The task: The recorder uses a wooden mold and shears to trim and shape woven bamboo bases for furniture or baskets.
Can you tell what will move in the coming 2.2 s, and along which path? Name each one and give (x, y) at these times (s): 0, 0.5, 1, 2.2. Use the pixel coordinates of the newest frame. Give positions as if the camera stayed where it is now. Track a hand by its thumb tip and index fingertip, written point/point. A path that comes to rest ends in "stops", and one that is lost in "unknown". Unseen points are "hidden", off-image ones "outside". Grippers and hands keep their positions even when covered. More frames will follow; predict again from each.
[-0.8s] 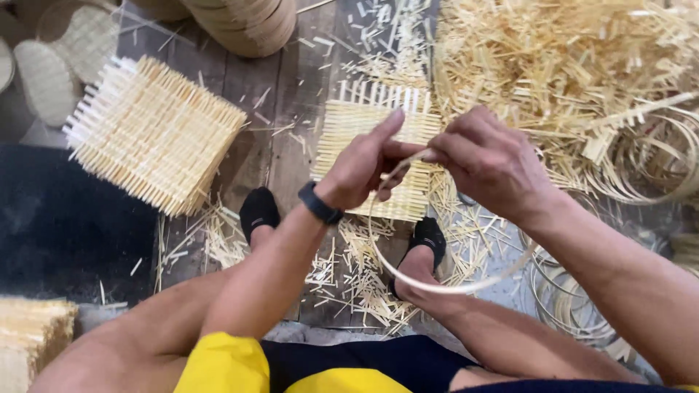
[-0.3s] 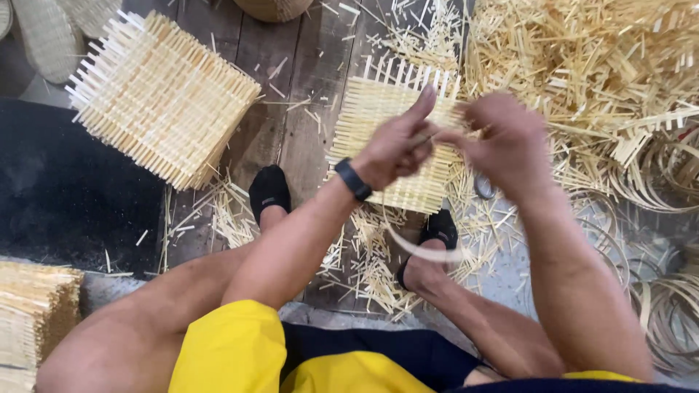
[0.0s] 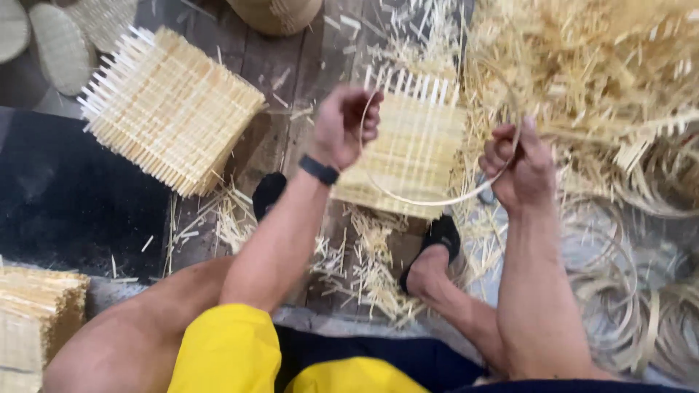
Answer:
thin bamboo hoop: (439, 133) (409, 126) (390, 151) (395, 165)
left hand: (358, 81)/(375, 94) (349, 99)/(354, 97) (344, 137)/(341, 131) (350, 144)/(346, 136)
right hand: (529, 120)/(496, 135) (460, 140)/(464, 136) (437, 153)/(443, 149) (439, 159)/(448, 149)

